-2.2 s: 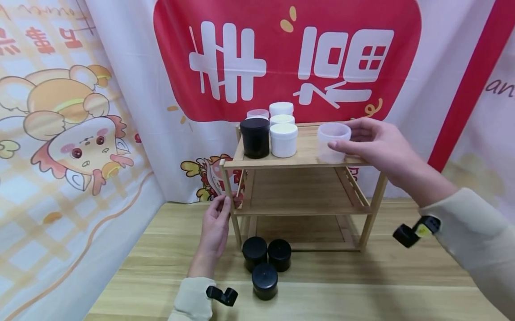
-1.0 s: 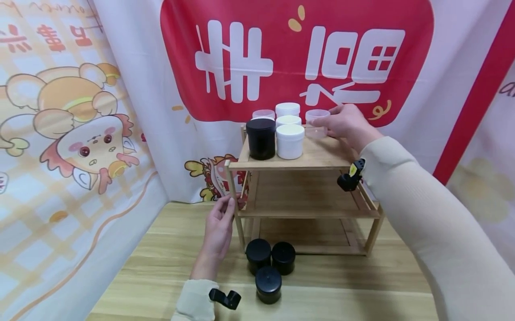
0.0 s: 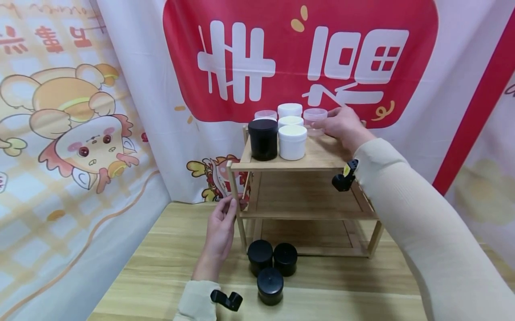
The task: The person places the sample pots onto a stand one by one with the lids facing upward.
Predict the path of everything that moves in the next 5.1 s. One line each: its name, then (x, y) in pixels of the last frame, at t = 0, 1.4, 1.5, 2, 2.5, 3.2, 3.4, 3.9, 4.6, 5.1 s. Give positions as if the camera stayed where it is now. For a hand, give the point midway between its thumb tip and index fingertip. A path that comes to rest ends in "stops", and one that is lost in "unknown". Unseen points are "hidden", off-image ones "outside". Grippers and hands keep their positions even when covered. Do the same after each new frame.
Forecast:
right hand: (317, 119) (322, 111) (320, 116) (318, 142) (309, 177) (296, 217) (294, 227) (283, 250) (280, 260) (275, 267)

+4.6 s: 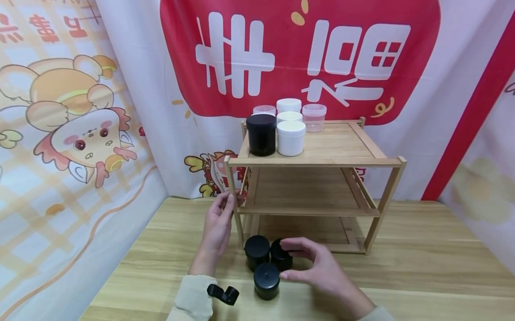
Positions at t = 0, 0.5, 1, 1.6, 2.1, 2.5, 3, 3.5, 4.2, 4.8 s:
black plastic pot: (266, 281) (266, 281) (266, 281) (267, 280) (265, 285) (266, 286) (266, 286) (270, 269) (293, 239) (329, 227)
right hand: (278, 257) (273, 264) (264, 272) (261, 275) (260, 281) (260, 284) (260, 287) (266, 269) (290, 237) (327, 221)

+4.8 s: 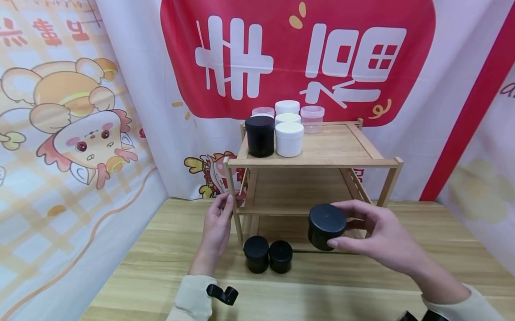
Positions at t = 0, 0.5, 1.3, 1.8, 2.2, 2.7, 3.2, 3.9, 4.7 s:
black plastic pot: (327, 226) (339, 196) (328, 137) (321, 128) (318, 131) (314, 127) stops
right hand: (325, 221) (337, 192) (327, 131) (319, 123) (315, 123) (313, 122) (316, 123) (331, 134) (352, 147)

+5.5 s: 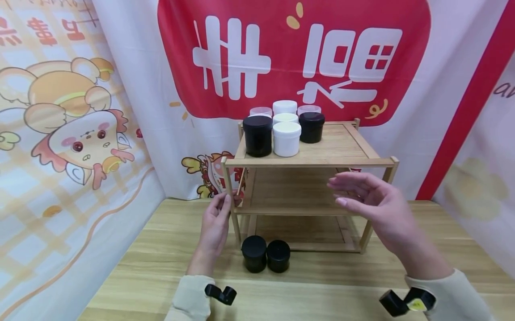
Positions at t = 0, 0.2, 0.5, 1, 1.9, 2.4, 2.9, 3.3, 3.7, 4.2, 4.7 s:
black plastic pot: (278, 256) (278, 256) (278, 256) (278, 256) (278, 256) (278, 256) (278, 254) (277, 255) (280, 253) (291, 238) (303, 230)
right hand: (332, 186) (329, 192) (325, 202) (320, 213) (289, 237) (280, 245) (277, 248) (276, 251) (278, 249) (289, 233) (302, 225)

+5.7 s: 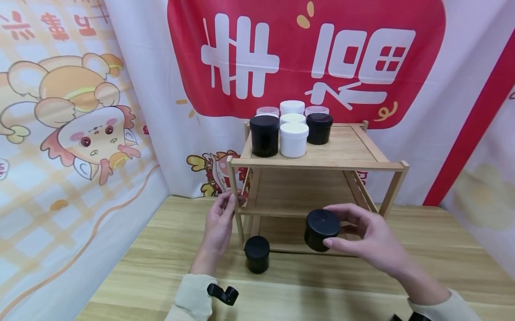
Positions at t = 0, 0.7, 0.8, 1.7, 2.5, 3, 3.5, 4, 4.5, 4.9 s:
black plastic pot: (322, 230) (329, 209) (329, 205) (335, 159) (327, 145) (322, 142) stops
right hand: (319, 222) (329, 199) (328, 196) (337, 147) (326, 134) (321, 132) (322, 133) (322, 133) (331, 133) (347, 130)

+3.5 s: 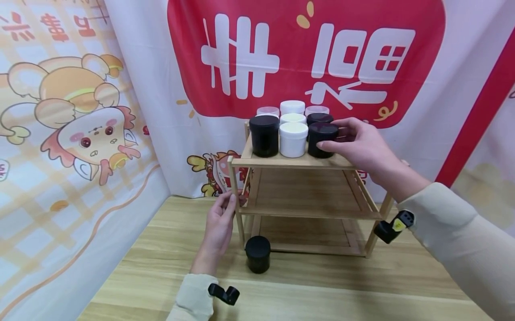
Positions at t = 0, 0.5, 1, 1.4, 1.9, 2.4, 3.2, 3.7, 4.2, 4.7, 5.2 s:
right hand: (322, 133) (322, 133) (331, 133) (347, 130) (364, 145) (352, 176) (309, 216) (293, 229) (268, 240) (257, 242) (255, 248)

